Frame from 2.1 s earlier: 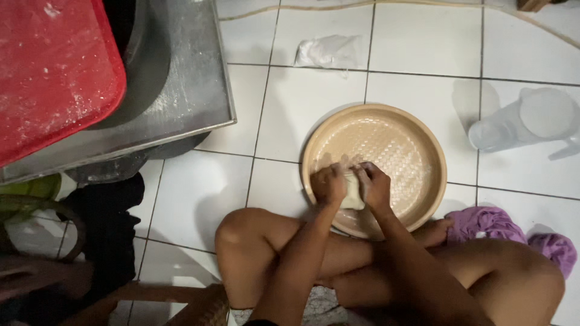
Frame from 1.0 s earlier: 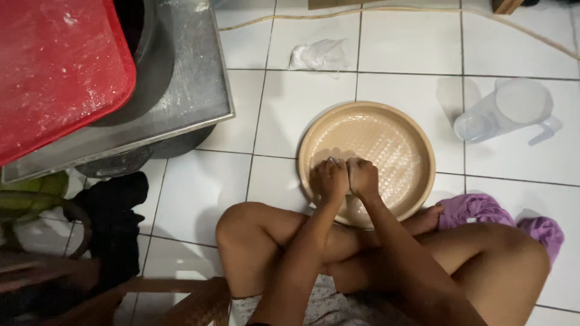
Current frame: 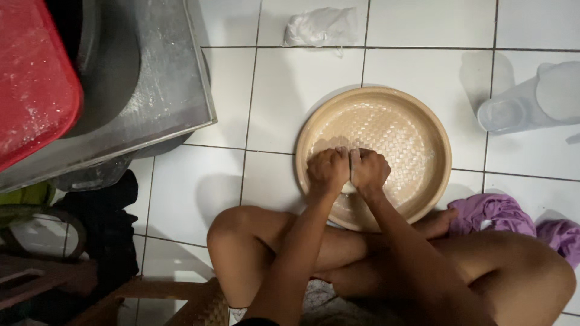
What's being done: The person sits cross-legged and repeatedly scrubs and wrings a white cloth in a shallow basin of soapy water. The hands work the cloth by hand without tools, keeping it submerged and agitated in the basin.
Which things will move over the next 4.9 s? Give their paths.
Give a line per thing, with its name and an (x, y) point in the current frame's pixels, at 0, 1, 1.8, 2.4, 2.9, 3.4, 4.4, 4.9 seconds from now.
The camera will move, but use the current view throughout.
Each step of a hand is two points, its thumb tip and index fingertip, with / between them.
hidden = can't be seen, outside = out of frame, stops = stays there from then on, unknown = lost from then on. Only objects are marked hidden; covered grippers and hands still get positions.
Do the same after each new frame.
pale white dough-like lump: (349, 179) (356, 173) (351, 180) (358, 165) (357, 172) (353, 185) (353, 182) (353, 172)
left hand: (337, 148)/(337, 161) (347, 156)/(339, 158) (338, 152)/(336, 165) (327, 154)/(325, 153) (349, 141)/(347, 148) (344, 159)/(340, 171) (344, 149)/(339, 162) (320, 147)/(318, 149)
right hand: (353, 151)/(355, 160) (355, 159)/(354, 157) (355, 158)/(358, 167) (346, 163)/(361, 152) (352, 192)/(346, 162) (356, 164)/(356, 166) (358, 154)/(361, 167) (362, 149)/(364, 151)

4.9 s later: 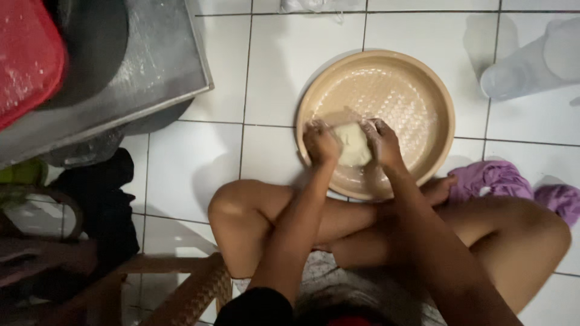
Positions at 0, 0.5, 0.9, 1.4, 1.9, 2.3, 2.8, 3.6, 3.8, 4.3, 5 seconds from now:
pale white dough-like lump: (352, 145) (357, 146) (352, 149) (350, 155) (348, 152) (346, 151) (358, 141) (340, 158) (344, 163) (342, 163) (341, 154)
left hand: (317, 119)/(315, 122) (333, 122)/(331, 125) (337, 119)/(337, 126) (338, 136)/(341, 149) (344, 121)/(336, 135) (331, 131)/(327, 133) (347, 126)/(343, 122) (361, 167)/(334, 147) (355, 185)/(334, 162) (343, 171)/(337, 158) (334, 164)/(331, 146)
right hand: (360, 120)/(362, 122) (356, 153)/(363, 137) (351, 158)/(350, 138) (352, 133)/(353, 144) (352, 127)/(355, 137) (347, 124)/(350, 134) (357, 159)/(361, 134) (352, 167)/(350, 141) (345, 186)/(343, 151) (345, 175)/(344, 152) (339, 169)/(341, 145)

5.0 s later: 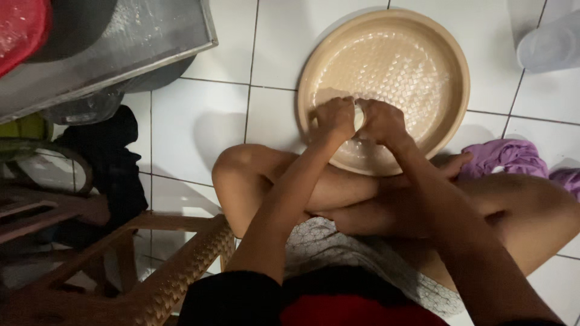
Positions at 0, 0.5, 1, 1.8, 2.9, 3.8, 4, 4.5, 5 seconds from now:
pale white dough-like lump: (356, 118) (362, 121) (360, 119) (366, 120) (364, 116) (366, 115) (365, 112) (366, 135) (369, 130)
left hand: (347, 128)/(346, 109) (348, 128)/(354, 99) (348, 127)/(350, 110) (342, 129)/(343, 88) (359, 123)/(342, 98) (368, 77)/(352, 77) (369, 68)/(356, 67) (367, 104)/(354, 114) (371, 115)/(357, 112)
right hand: (353, 133)/(356, 108) (370, 135)/(375, 105) (368, 129)/(363, 111) (371, 136)/(384, 109) (380, 131)/(386, 109) (370, 84)/(378, 78) (370, 72)/(379, 68) (369, 101)/(372, 103) (371, 137)/(371, 115)

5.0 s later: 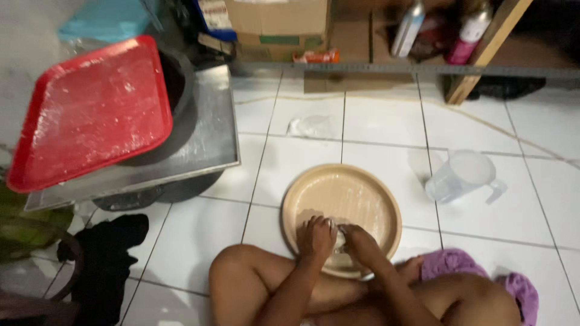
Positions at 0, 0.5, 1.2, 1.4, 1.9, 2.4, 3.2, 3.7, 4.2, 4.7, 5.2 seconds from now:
pale white dough-like lump: (338, 239) (337, 238) (334, 226) (335, 228) (340, 252) (339, 257) (334, 221) (336, 241) (338, 238) (339, 251) (339, 228)
left hand: (337, 223)/(327, 224) (330, 216)/(326, 226) (330, 190)/(326, 200) (331, 195)/(326, 204) (335, 230)/(330, 238) (339, 228)/(329, 239) (324, 193)/(320, 199) (332, 216)/(324, 228) (330, 224)/(325, 224) (335, 229)/(327, 229) (334, 209)/(327, 203)
right hand: (341, 247)/(339, 230) (337, 227)/(341, 223) (337, 197)/(342, 199) (338, 199)/(342, 202) (342, 235)/(345, 232) (343, 232)/(348, 232) (331, 201)/(348, 188) (335, 224)/(342, 221) (346, 245)/(345, 232) (340, 239)/(345, 233) (337, 205)/(347, 202)

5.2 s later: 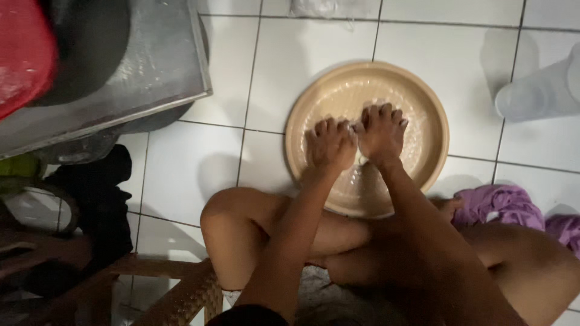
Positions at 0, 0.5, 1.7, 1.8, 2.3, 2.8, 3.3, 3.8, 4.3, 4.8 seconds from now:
pale white dough-like lump: (357, 156) (357, 163) (356, 170) (355, 167) (354, 162) (351, 168) (349, 172) (350, 167) (355, 164) (354, 169)
left hand: (353, 133)/(343, 124) (357, 146)/(344, 139) (351, 147)/(347, 152) (354, 142)/(344, 154) (351, 136)/(340, 150) (338, 179)/(344, 159) (344, 157)/(340, 159) (339, 145)/(336, 152) (346, 146)/(335, 153) (339, 148)/(334, 149)
right hand: (357, 124)/(371, 119) (359, 134)/(367, 133) (358, 146)/(366, 154) (361, 143)/(367, 155) (363, 138)/(370, 149) (359, 181)/(362, 157) (353, 158)/(361, 157) (352, 143)/(364, 153) (362, 168)/(354, 159) (363, 161)/(366, 154)

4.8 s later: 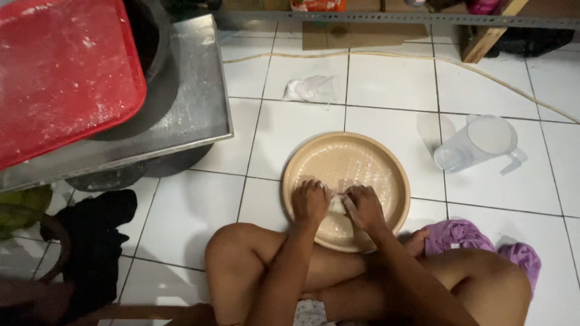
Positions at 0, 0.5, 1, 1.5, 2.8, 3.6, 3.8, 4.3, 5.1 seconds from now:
pale white dough-like lump: (337, 205) (336, 192) (333, 184) (339, 201) (337, 194) (339, 198) (338, 201) (334, 204) (329, 195)
left hand: (325, 185)/(320, 188) (328, 173)/(321, 179) (326, 157)/(320, 160) (330, 183)/(325, 186) (329, 167)/(321, 169) (331, 208)/(320, 188) (325, 210)/(319, 190) (323, 206)/(314, 182) (333, 201)/(319, 189)
right hand: (344, 198)/(346, 195) (335, 175)/(340, 179) (337, 156)/(341, 166) (345, 186)/(345, 181) (335, 168)/(337, 173) (344, 205)/(354, 193) (354, 216)/(360, 192) (353, 227)/(349, 197) (330, 206)/(337, 185)

